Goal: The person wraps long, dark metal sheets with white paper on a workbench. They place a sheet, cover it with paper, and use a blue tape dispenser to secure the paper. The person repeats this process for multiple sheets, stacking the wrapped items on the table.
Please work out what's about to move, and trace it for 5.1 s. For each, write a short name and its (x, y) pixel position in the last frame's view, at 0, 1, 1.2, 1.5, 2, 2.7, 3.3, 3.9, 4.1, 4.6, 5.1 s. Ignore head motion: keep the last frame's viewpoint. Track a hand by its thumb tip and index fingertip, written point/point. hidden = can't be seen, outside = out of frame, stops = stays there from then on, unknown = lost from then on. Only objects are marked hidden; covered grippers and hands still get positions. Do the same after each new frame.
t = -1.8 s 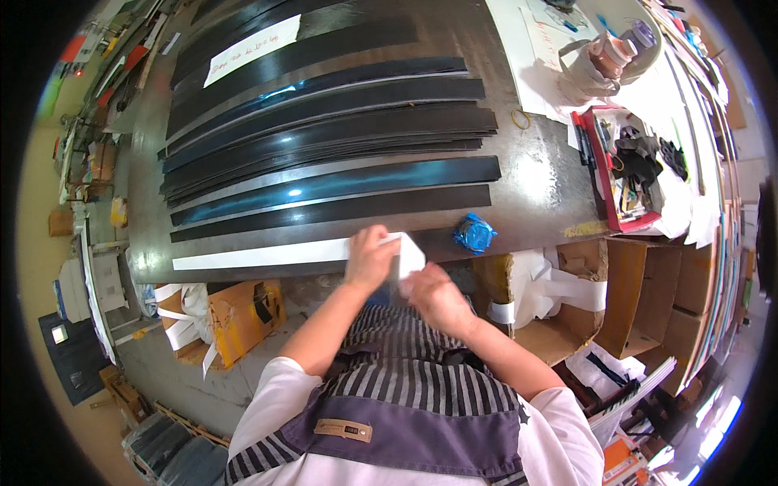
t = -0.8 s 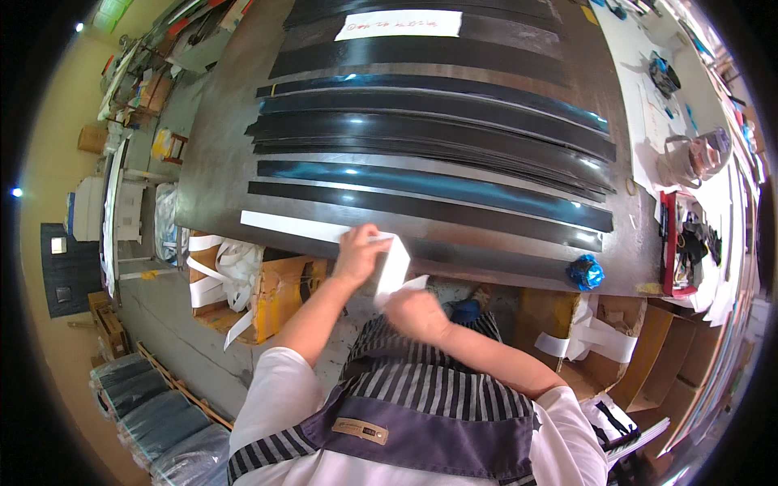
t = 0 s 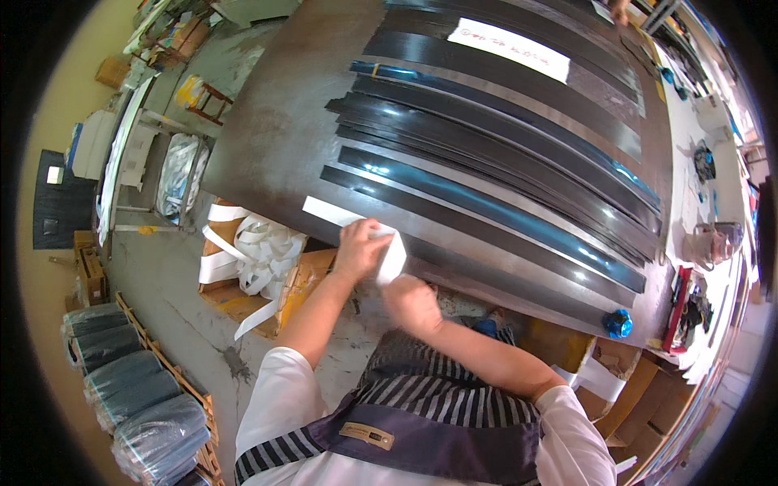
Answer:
blue tape-wrapped weight: (619, 323) (619, 323) (619, 323) (619, 323) (619, 323) (619, 323) (627, 320) (648, 329) stops
white backing paper strip: (391, 258) (346, 271) (314, 281) (360, 303) (238, 240) hidden hidden hidden hidden hidden hidden
thin glossy dark film strip: (456, 271) (456, 271) (456, 271) (456, 271) (456, 271) (456, 271) (456, 271) (441, 271) (447, 274) (447, 275) (468, 288)
left hand: (379, 245)/(391, 238) (314, 199)/(312, 202) (285, 217)/(284, 223) (354, 302)/(360, 284) (262, 259)/(246, 243) (571, 335)/(581, 328) (582, 328)/(593, 318) (585, 332)/(594, 318) (595, 341)/(606, 321) (622, 326)/(623, 318) (591, 322)/(576, 264)
right hand: (389, 299)/(391, 298) (379, 349)/(381, 345) (387, 328)/(382, 324) (376, 311)/(368, 296) (504, 325)/(505, 312) (587, 343)/(599, 333) (615, 325)/(633, 314) (599, 327)/(611, 326) (603, 326)/(613, 319) (621, 330)/(623, 324) (644, 324)/(641, 323)

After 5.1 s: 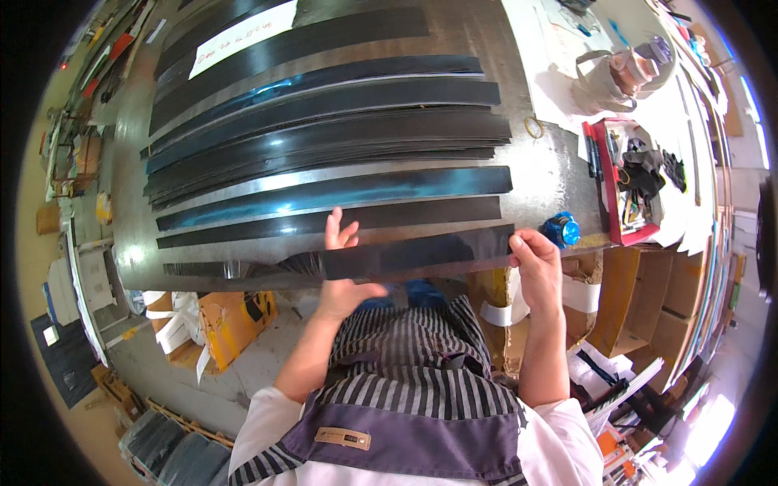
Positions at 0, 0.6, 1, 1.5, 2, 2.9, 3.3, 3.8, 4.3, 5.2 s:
thin glossy dark film strip: (346, 262) (342, 226) (350, 229) (350, 230) (350, 232) (346, 232) (349, 233) (348, 234) (329, 231) (327, 226)
left hand: (378, 279)/(334, 216) (322, 227)/(314, 223) (338, 228)/(325, 224) (340, 228)/(326, 224) (341, 231)/(327, 226) (340, 230)/(326, 226) (340, 232)/(325, 227) (323, 239)/(284, 224) (217, 241)/(181, 238) (219, 241)/(185, 237)
right hand: (512, 239)/(509, 239) (494, 210)/(500, 209) (505, 213)/(508, 213) (507, 213)/(509, 213) (508, 213)/(511, 213) (488, 215)/(506, 205) (476, 215)/(502, 205) (369, 244)/(380, 224) (390, 239)/(395, 222) (363, 244)/(363, 229)

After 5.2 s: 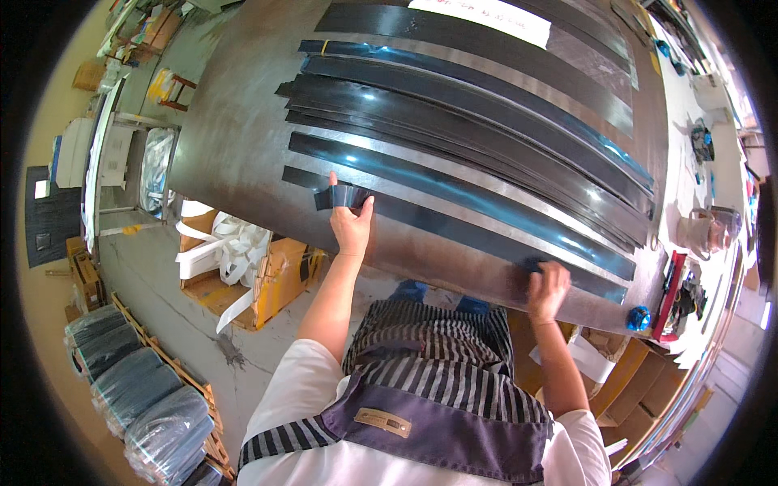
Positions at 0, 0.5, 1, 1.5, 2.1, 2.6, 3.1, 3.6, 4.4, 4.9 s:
thin glossy dark film strip: (444, 226) (431, 221) (434, 221) (433, 218) (468, 232) (468, 232) (468, 232) (468, 232) hidden hidden
long matte black strip: hidden hidden hidden hidden hidden hidden (556, 180) (560, 179) (480, 248) (401, 205)
left hand: (371, 199)/(329, 173) (359, 196)/(303, 175) (298, 175)/(257, 154) (297, 176)/(276, 148) (324, 176)/(292, 155) (410, 217)/(403, 206) (560, 235)/(567, 206) (584, 231)/(581, 205) (364, 202)/(334, 196) (448, 229)/(448, 214)
right hand: (528, 275)/(538, 263) (423, 240)/(428, 224) (428, 240)/(432, 225) (429, 239)/(432, 224) (428, 242)/(435, 223) (584, 291)/(599, 286) (621, 244)/(629, 235) (631, 230)/(634, 234) (612, 296)/(615, 298) (630, 258)/(637, 256)

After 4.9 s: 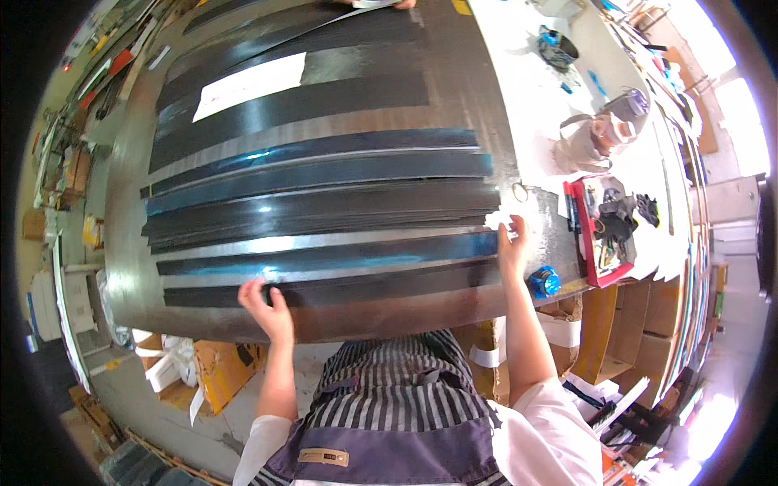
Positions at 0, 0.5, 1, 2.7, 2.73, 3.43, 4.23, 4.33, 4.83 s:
thin glossy dark film strip: (322, 174) (325, 171) (330, 211) (347, 309) (346, 310) (339, 309) (336, 308) (335, 309) (458, 286)
left hand: (273, 292)/(261, 282) (366, 299)/(370, 293) (262, 198)/(283, 179) (460, 314)/(475, 306) (460, 314)/(476, 305) (463, 313)/(480, 304) stops
right hand: (500, 224)/(510, 218) (490, 164)/(495, 168) (538, 287)/(550, 263) (480, 321)/(484, 306) (482, 319)/(485, 304) (487, 305)/(486, 305) (488, 295)/(490, 298) stops

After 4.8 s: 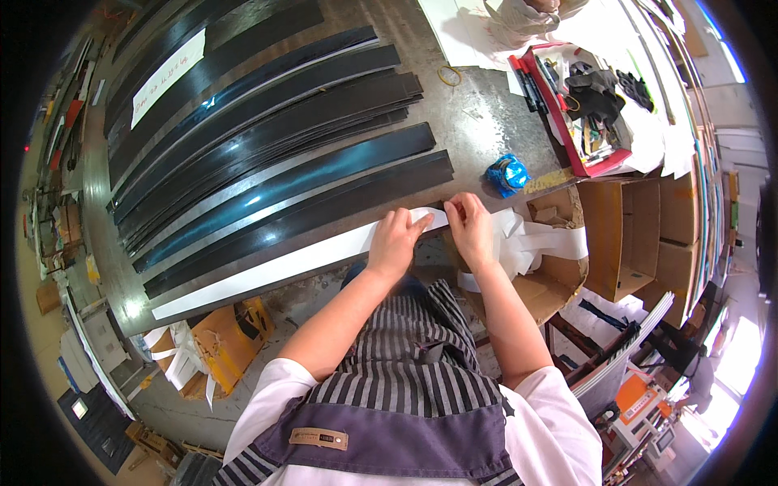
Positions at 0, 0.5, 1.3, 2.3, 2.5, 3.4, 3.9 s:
blue tape-wrapped weight: (507, 175) (507, 175) (449, 209) (437, 211) stops
thin glossy dark film strip: (432, 205) (432, 207) (425, 216) (302, 241) stops
white backing paper strip: (304, 259) (307, 258) (298, 261) (281, 276) (286, 265) (232, 293) (211, 294)
left hand: (420, 232)/(430, 218) (423, 224)/(422, 221) (400, 240)/(405, 233) (272, 278)/(277, 268) (272, 277)/(276, 265) (215, 298)/(218, 288) (214, 299)/(214, 289)
right hand: (442, 210)/(451, 211) (443, 205)/(453, 205) (447, 222)/(460, 189) (356, 377)/(352, 372) (348, 333)/(340, 308) (232, 365)/(228, 346) (221, 311)/(224, 311)

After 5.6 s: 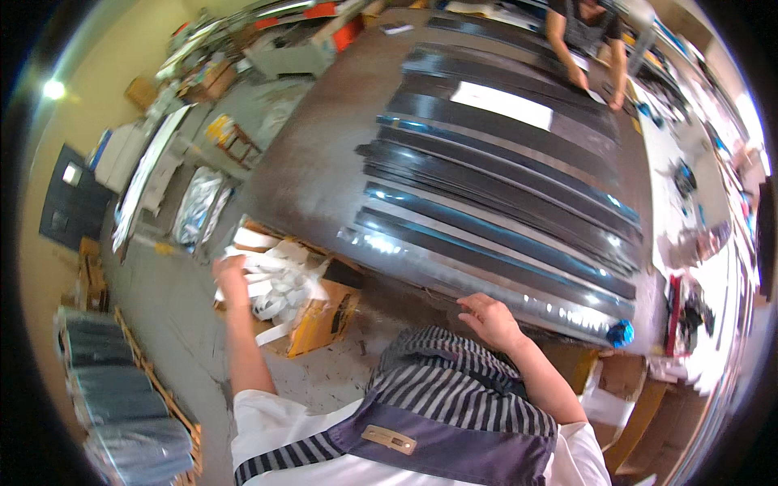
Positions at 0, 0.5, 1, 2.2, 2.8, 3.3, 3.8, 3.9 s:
thin glossy dark film strip: (468, 284) (468, 284) (468, 284) (458, 314) (464, 315) (469, 318) (476, 294) (476, 295)
left hand: (240, 265)/(244, 260) (452, 324)/(462, 309) (571, 352)/(582, 340) (590, 343)/(599, 324) (617, 321)/(615, 313) (554, 300)/(538, 278) (528, 284)/(520, 275) (529, 283)/(520, 276)
right hand: (462, 318)/(460, 302) (537, 359)/(539, 349) (593, 358)/(607, 346) (601, 343)/(612, 339) (618, 326)/(619, 320) (618, 323)/(615, 324) (617, 316)/(618, 317) (617, 315)/(618, 317)

